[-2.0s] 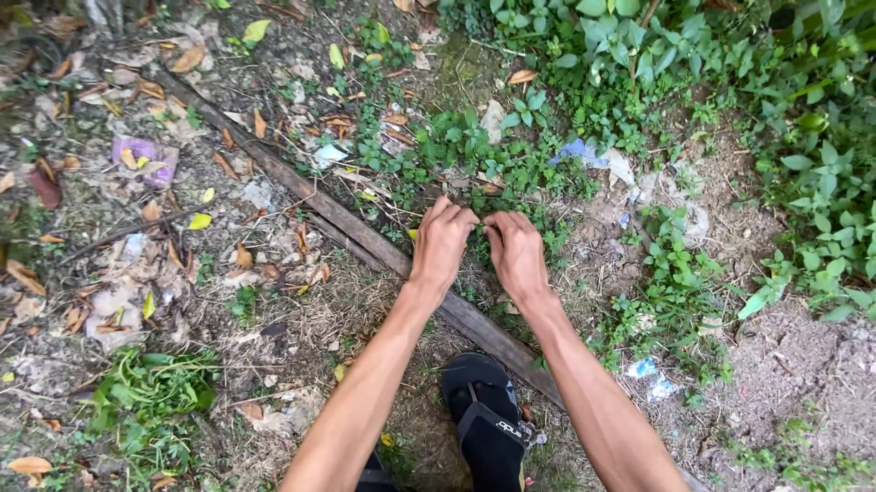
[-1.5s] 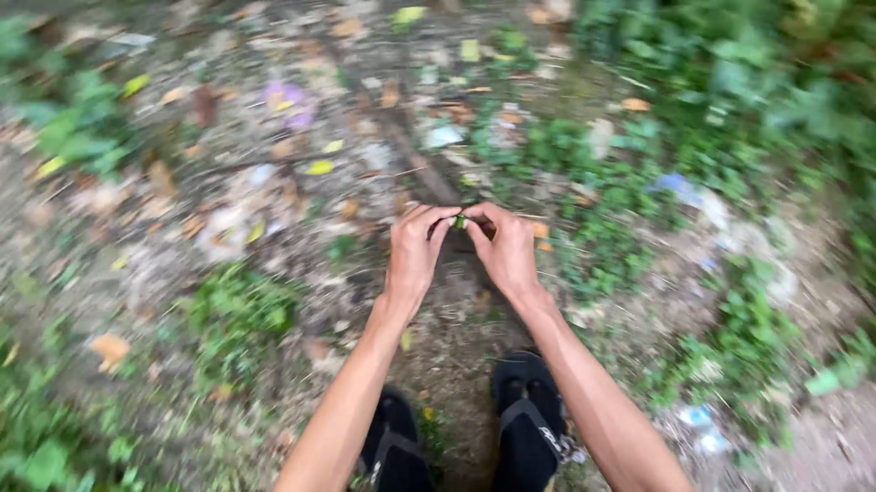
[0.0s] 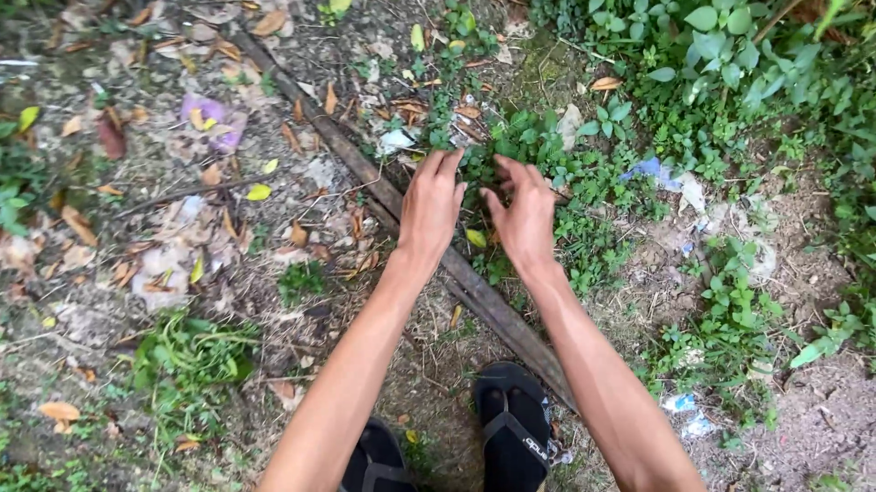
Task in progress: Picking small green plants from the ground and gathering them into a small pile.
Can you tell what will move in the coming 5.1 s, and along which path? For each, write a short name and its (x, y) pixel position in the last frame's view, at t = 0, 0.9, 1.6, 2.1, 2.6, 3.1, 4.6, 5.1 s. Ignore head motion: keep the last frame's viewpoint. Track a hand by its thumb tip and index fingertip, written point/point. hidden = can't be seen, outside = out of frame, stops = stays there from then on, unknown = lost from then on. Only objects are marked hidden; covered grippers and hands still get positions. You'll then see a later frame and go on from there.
small green sprig: (479, 169) (489, 183) (347, 242) (283, 297) hidden hidden hidden hidden
small green sprig: hidden hidden hidden hidden hidden (478, 183) (289, 281) hidden
left hand: (458, 186)/(457, 150) (471, 186)/(483, 179) (335, 247)/(332, 230) (287, 309)/(255, 276) (428, 234)/(418, 202) (461, 201)/(463, 185) (282, 292)/(276, 281) (313, 287)/(298, 266)
right hand: (486, 192)/(497, 159) (499, 186)/(488, 172) (366, 233)/(360, 222) (310, 302)/(295, 273) (439, 231)/(433, 204) (489, 202)/(487, 165) (308, 286)/(292, 275) (333, 279)/(324, 263)

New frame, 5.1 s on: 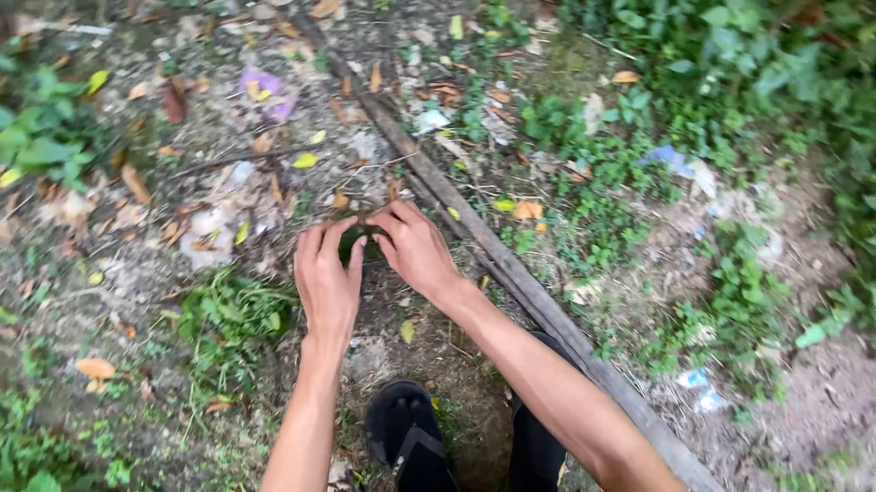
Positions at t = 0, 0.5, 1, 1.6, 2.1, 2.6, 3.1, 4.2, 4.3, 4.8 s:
small green leafy tuft: hidden hidden (544, 244) (546, 237) (536, 238) (356, 244) hidden hidden hidden hidden
left hand: (362, 243)/(350, 220) (503, 245)/(502, 214) (524, 251)/(531, 233) (524, 244)/(532, 236) (519, 242)/(526, 233) (352, 252)/(344, 241) (346, 253)/(333, 233) (579, 269)/(587, 254) (578, 266)/(585, 256) (562, 260)/(574, 254)
right hand: (379, 238)/(371, 221) (524, 235)/(523, 214) (571, 252)/(575, 225) (569, 244)/(564, 234) (559, 245)/(549, 236) (371, 248)/(373, 232) (380, 255)/(373, 242) (599, 279)/(604, 258) (597, 277)/(601, 261) (602, 267)/(599, 255)

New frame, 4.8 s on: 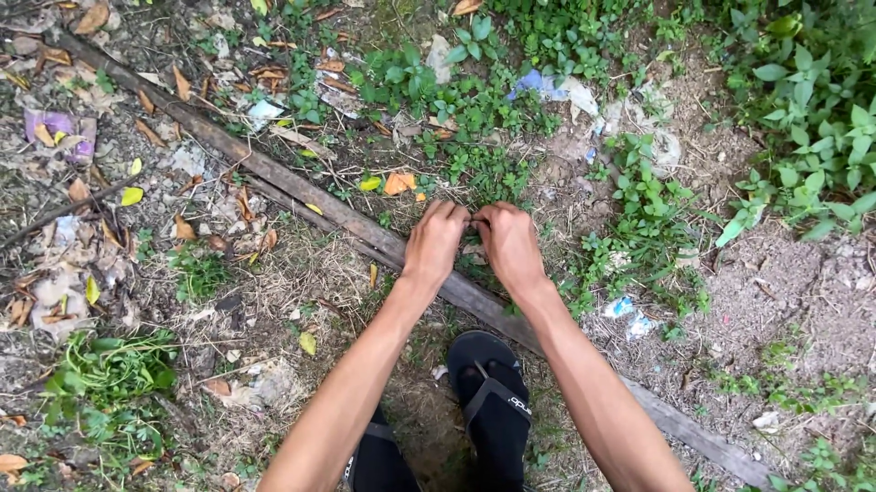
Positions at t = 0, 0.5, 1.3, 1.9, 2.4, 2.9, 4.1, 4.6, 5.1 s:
small green sprig: (472, 223) (477, 219) (172, 289) hidden hidden hidden hidden hidden hidden
small green sprig: hidden hidden hidden hidden hidden (512, 192) (514, 211) (375, 207) (179, 290)
left hand: (451, 226)/(461, 217) (469, 225)/(467, 218) (169, 301)/(157, 294) (212, 265)/(195, 250) (456, 221)/(451, 196) (498, 215)/(496, 186) (500, 217)/(504, 213) (363, 217)/(360, 207) (175, 305)/(168, 294)
right hand: (483, 225)/(476, 213) (489, 219)/(485, 215) (192, 287)/(165, 277) (244, 266)/(214, 240) (475, 219)/(471, 191) (523, 213)/(532, 164) (526, 216)/(519, 210) (387, 210)/(387, 200) (200, 285)/(188, 276)

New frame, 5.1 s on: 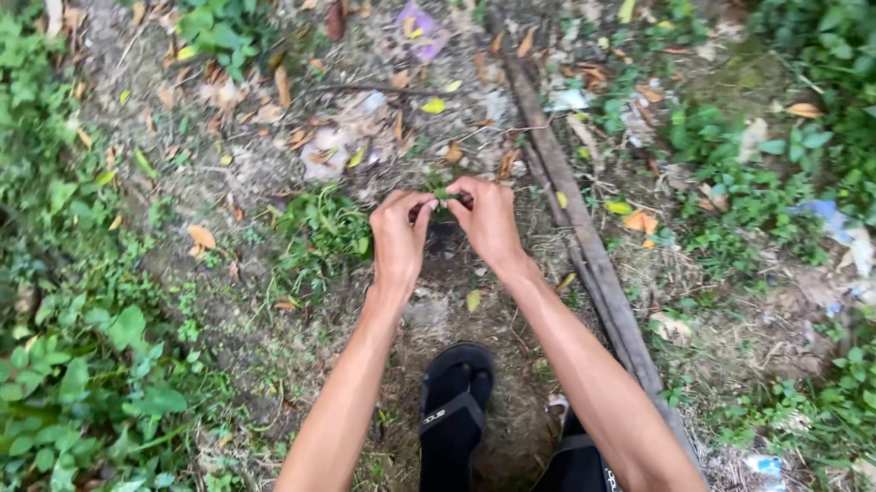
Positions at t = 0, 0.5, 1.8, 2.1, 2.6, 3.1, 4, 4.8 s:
small green sprig: hidden hidden (740, 250) (738, 250) (729, 273) (654, 239) (444, 197) hidden
left hand: (430, 205)/(432, 194) (433, 197)/(436, 179) (712, 251)/(730, 235) (713, 249)/(727, 242) (705, 266)/(715, 265) (639, 240)/(645, 230) (440, 212)/(430, 180) (651, 234)/(666, 213)
right hand: (449, 201)/(448, 189) (460, 216)/(459, 176) (744, 267)/(762, 244) (755, 261)/(752, 251) (744, 283)/(740, 277) (659, 244)/(662, 237) (457, 214)/(446, 182) (668, 240)/(673, 220)

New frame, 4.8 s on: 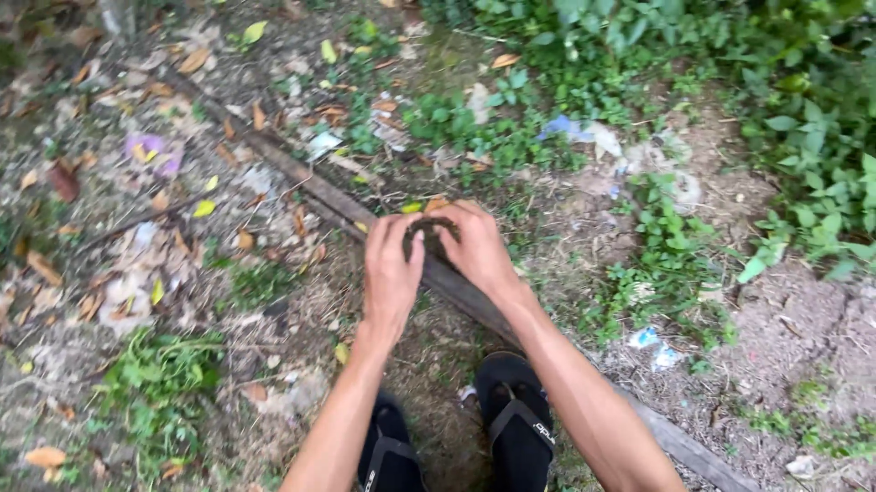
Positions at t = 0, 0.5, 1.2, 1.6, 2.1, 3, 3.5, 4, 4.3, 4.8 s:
broad-leaved green plant: (441, 119) (441, 119) (431, 129) (436, 149) (442, 168) (272, 274) (248, 317) (300, 288) (332, 271) (384, 242)
left hand: (417, 236)/(414, 214) (433, 174)/(427, 145) (419, 144)/(416, 110) (417, 152)/(425, 132) (414, 173)/(429, 155) (237, 299)/(225, 277) (212, 347)/(190, 317) (353, 251)/(344, 220) (441, 231)/(440, 200) (523, 251)/(524, 220)
right hand: (437, 231)/(429, 213) (478, 176)/(478, 149) (446, 146)/(439, 121) (453, 154)/(442, 131) (469, 168)/(451, 159) (277, 276)/(264, 256) (261, 320)/(211, 305) (380, 251)/(360, 225) (466, 227)/(461, 205) (542, 250)/(548, 210)

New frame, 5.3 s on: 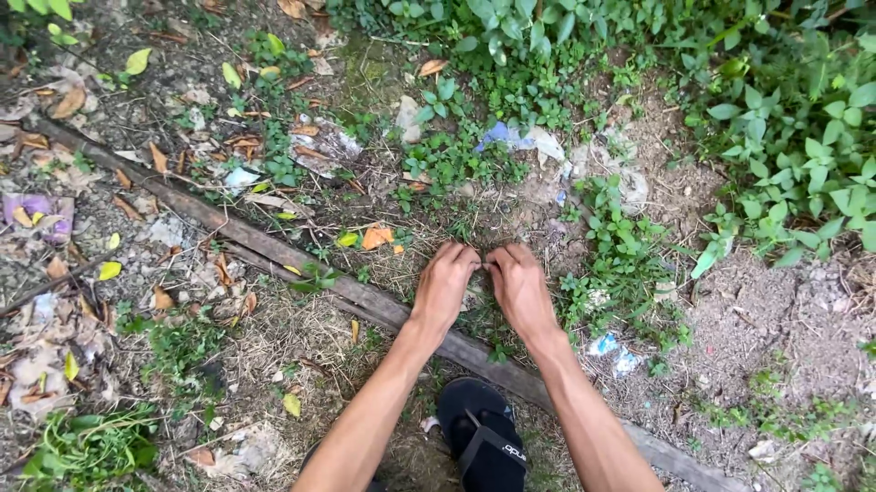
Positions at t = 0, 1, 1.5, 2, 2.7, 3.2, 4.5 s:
broad-leaved green plant: (313, 279) (313, 279) (313, 279) (313, 279) (283, 286) (310, 288) hidden
tiny green sprig: (483, 265) (198, 343) hidden hidden hidden hidden hidden
left hand: (472, 270)/(475, 264) (198, 350)/(184, 339) (167, 358)/(141, 341) (320, 300)/(290, 268) (283, 297)/(277, 285) (306, 301)/(299, 289) (188, 352)/(145, 334)
right hand: (493, 268)/(492, 257) (216, 340)/(201, 328) (210, 355)/(179, 330) (336, 278)/(318, 261) (325, 271)/(313, 262) (343, 279)/(332, 272) (224, 341)/(207, 325)

